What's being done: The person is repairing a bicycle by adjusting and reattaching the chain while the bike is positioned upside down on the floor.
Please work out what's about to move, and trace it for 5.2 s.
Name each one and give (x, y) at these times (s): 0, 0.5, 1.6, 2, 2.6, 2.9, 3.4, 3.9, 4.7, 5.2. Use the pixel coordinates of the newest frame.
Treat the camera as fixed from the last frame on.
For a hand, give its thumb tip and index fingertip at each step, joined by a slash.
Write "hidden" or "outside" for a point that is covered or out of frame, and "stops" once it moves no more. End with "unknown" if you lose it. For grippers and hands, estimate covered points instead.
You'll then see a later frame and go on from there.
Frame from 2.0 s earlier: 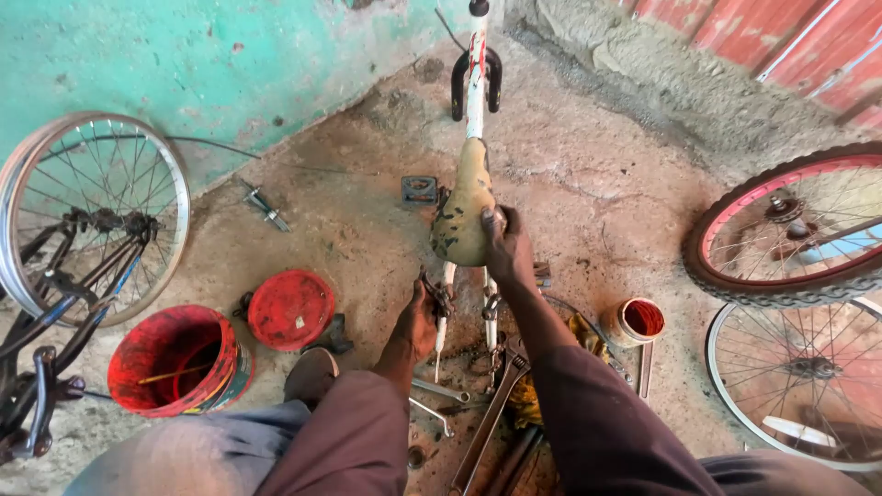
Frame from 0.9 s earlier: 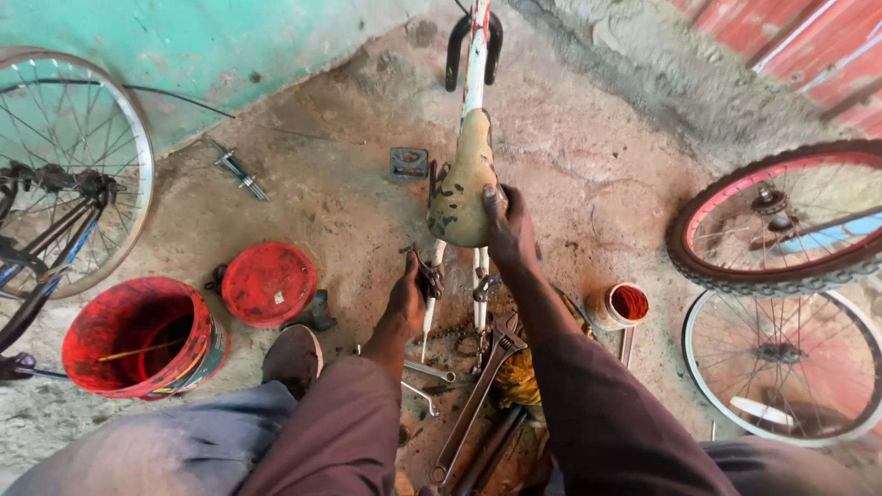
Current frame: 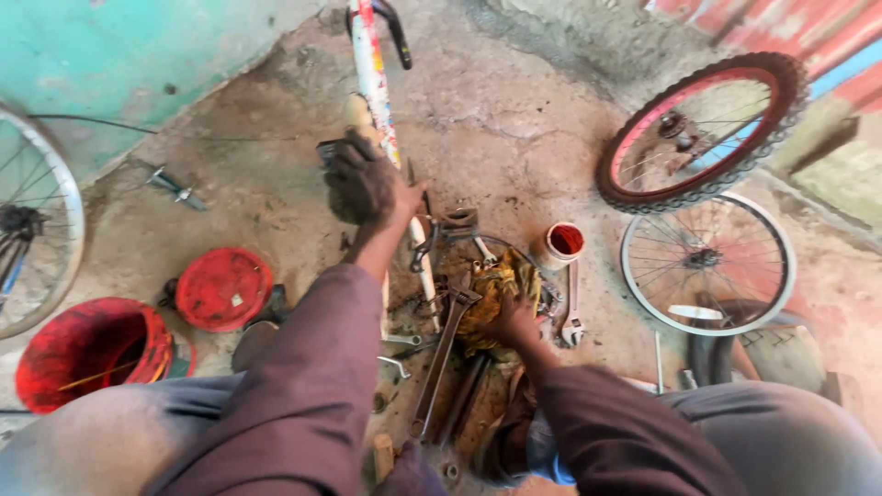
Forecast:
dirty yellow rag: (496, 300) (511, 283) (454, 339) stops
folding hex key set: hidden hidden hidden (489, 281) (467, 323) (478, 323) (490, 325) (489, 315) (512, 322) (490, 274)
left hand: (424, 184)/(350, 131) (415, 187)/(350, 140) (381, 152)/(355, 151) (367, 149)/(349, 152) (376, 178)/(355, 188) (355, 193)/(340, 211) (359, 205)/(362, 215) (386, 201)/(382, 204) (509, 301)/(505, 307) (474, 278)/(472, 277)
right hand: (471, 323)/(505, 295) (531, 291)/(521, 292) (528, 309)/(544, 291) (473, 273)/(482, 278) (486, 277)/(473, 280) (497, 269)/(483, 266) (520, 253)/(477, 252) (524, 250)/(490, 254) (561, 258)/(515, 287) (494, 266)/(488, 275)

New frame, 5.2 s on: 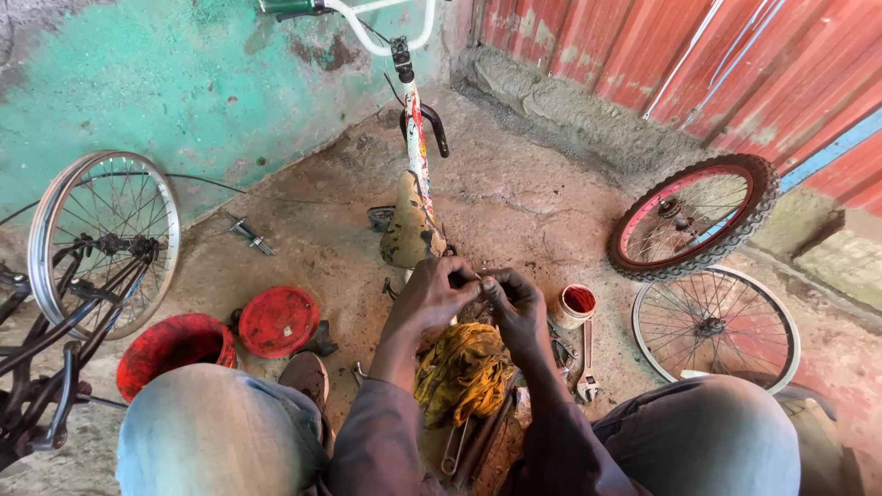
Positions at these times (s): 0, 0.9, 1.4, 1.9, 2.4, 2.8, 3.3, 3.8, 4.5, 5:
white bicycle frame with worn saddle: (412, 201) (412, 201) (412, 201) (412, 201) (419, 210) (424, 218) (429, 205) (436, 205) (435, 200) (432, 199)
folding hex key set: (484, 287) (462, 340) (460, 361) (484, 331) (468, 343) (458, 337) (445, 330) (452, 332) (454, 329) (457, 306)
left hand: (471, 289)/(470, 289) (456, 295)/(445, 308) (442, 335)/(444, 353) (435, 314)/(444, 317) (441, 291)/(446, 306) (449, 301)/(451, 302) (441, 302)/(458, 287) (459, 295)/(469, 292) (459, 284)/(466, 279) (459, 276)/(465, 281)
right hand: (486, 279)/(483, 287) (451, 317)/(450, 313) (471, 333)/(474, 344) (481, 321)/(484, 326) (478, 306)/(465, 319) (472, 311)/(458, 314) (454, 306)/(444, 309) (464, 305)/(456, 305) (466, 302)/(458, 305) (466, 293)/(457, 296)

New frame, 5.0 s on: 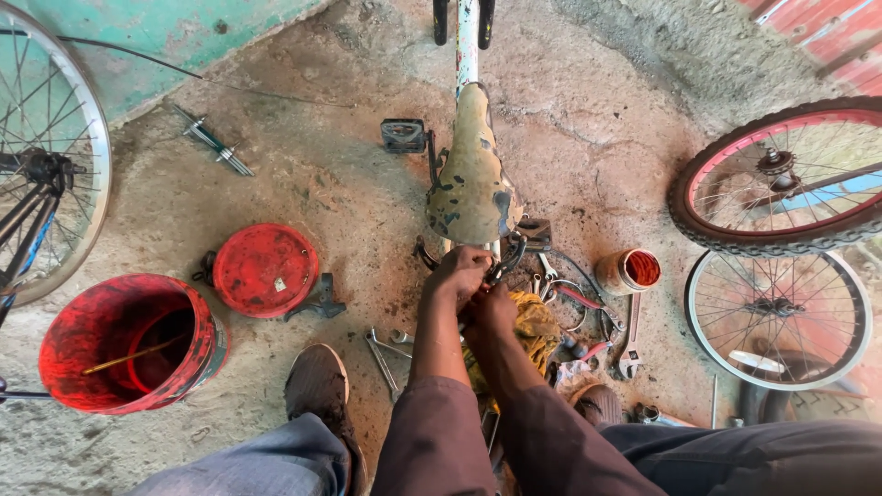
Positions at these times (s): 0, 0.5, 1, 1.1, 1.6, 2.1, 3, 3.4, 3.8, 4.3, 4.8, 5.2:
white bicycle frame with worn saddle: (473, 152) (451, 155) (447, 153) (455, 150) (457, 159) (448, 157) (434, 164) (446, 159) (452, 152) (455, 152) (463, 150) (463, 150)
folding hex key set: (481, 298) (478, 301) (483, 290) (484, 288) (512, 331) hidden hidden (491, 354) (422, 349) (415, 336) (418, 327) (420, 323)
left hand: (489, 260)/(493, 262) (491, 249)/(490, 272) (490, 244)/(486, 257) (498, 234)/(493, 250) (479, 235)/(477, 241) (500, 249)/(485, 255) (462, 257)/(465, 268) (456, 317)/(455, 336) (389, 256)/(413, 272) (422, 252)/(419, 266) stops
right hand: (495, 282)/(481, 284) (474, 298)/(466, 314) (465, 296)/(471, 316) (483, 304)/(487, 333) (496, 329)/(500, 333) (507, 281)/(504, 289) (493, 280)/(487, 299) (500, 312)/(494, 325) (446, 304)/(417, 315) (434, 299)/(421, 306) (435, 297)/(422, 301) (438, 295)/(424, 297)

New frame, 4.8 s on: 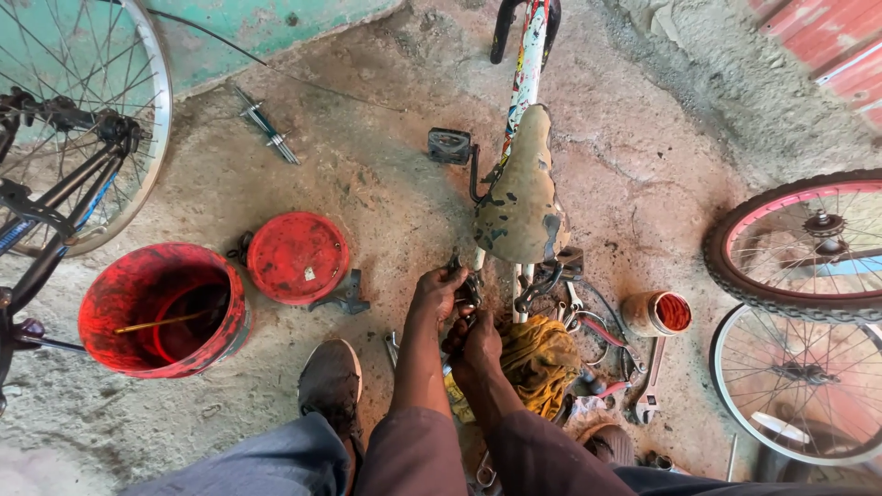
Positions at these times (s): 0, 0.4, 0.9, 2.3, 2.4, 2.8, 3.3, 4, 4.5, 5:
white bicycle frame with worn saddle: (525, 171) (525, 171) (523, 175) (501, 168) (502, 171) (506, 171) (525, 174) stops
folding hex key set: (459, 338) (461, 334) (471, 301) (541, 299) (541, 298) (572, 313) (626, 339) (618, 366) (565, 411) (578, 386)
left hand: (470, 266)/(465, 274) (465, 268)/(461, 277) (468, 278)/(458, 292) (521, 281)/(503, 286) (527, 281)/(507, 284) (535, 285)/(508, 291) (634, 331)/(617, 327) (647, 370)/(639, 368) (548, 354)/(543, 348) (601, 403)/(599, 391)
right hand: (479, 310)/(466, 313) (482, 309)/(468, 309) (481, 301)/(464, 320) (552, 290)/(542, 302) (551, 291)/(543, 300) (564, 291)/(560, 302) (685, 308)/(648, 288) (665, 340)/(642, 323) (568, 375)/(562, 376) (592, 342)/(574, 342)

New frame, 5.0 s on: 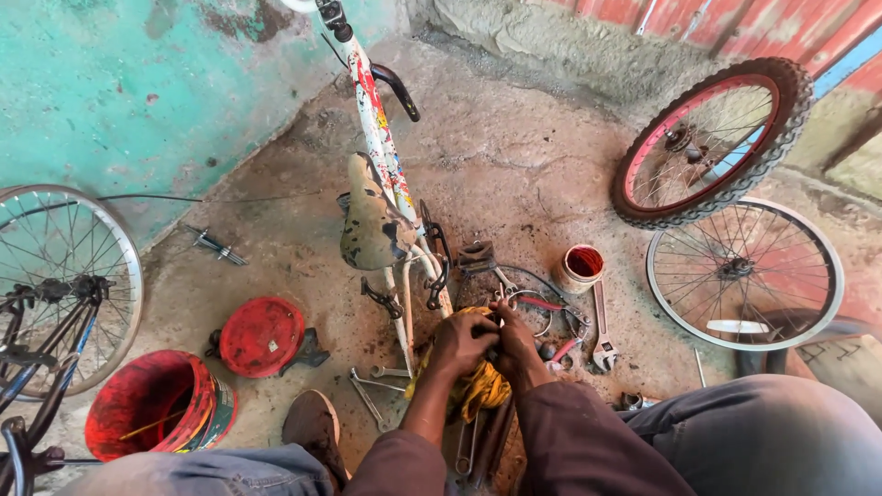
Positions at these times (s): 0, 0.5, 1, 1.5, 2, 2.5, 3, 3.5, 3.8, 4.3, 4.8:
folding hex key set: (493, 338) (461, 297) (460, 291) (462, 290) (461, 294) (460, 287) (460, 289) (453, 289) (466, 292) stops
left hand: (496, 340)/(495, 333) (427, 282)/(428, 275) (430, 283)/(432, 273) (429, 282)/(432, 270) (429, 283)/(432, 272) (427, 279)/(428, 269) (431, 273)/(433, 266) (433, 272)/(432, 269) (434, 275)/(429, 280) (427, 279)/(435, 289) (425, 282)/(436, 282)
right hand: (506, 300)/(494, 306) (462, 291)/(467, 305) (463, 287)/(466, 299) (467, 285)/(472, 299) (465, 287)/(465, 300) (459, 282)/(459, 295) (464, 278)/(456, 290) (453, 294)/(462, 301) (465, 308)/(462, 303) (458, 305)/(460, 294) (463, 304)/(462, 294)

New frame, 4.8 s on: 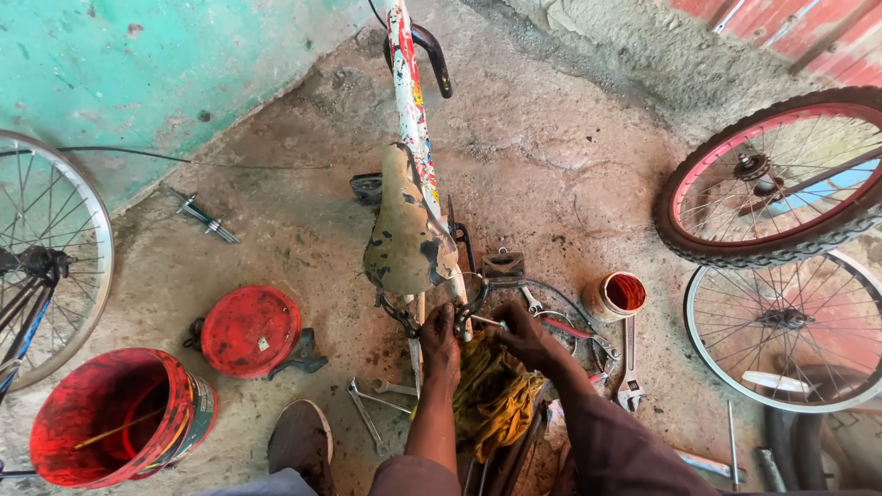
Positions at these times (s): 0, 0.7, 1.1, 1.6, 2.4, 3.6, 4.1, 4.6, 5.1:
folding hex key set: (492, 324) (487, 327) (514, 316) hidden hidden (569, 353) (631, 434) (525, 407) (502, 362)
left hand: (445, 304)/(457, 304) (442, 310)/(449, 305) (452, 304)/(459, 303) (432, 320)/(449, 320) (440, 330)/(454, 326) (554, 324)/(532, 305) (612, 386)/(609, 370) (494, 349)/(488, 347) (496, 328)/(497, 327)
right hand: (491, 340)/(489, 325) (487, 336)/(483, 340) (512, 323)/(516, 327) (450, 329)/(459, 347) (453, 328)/(462, 334) (580, 341)/(562, 323) (685, 354)/(600, 377) (516, 371)/(505, 397) (483, 366)/(487, 367)

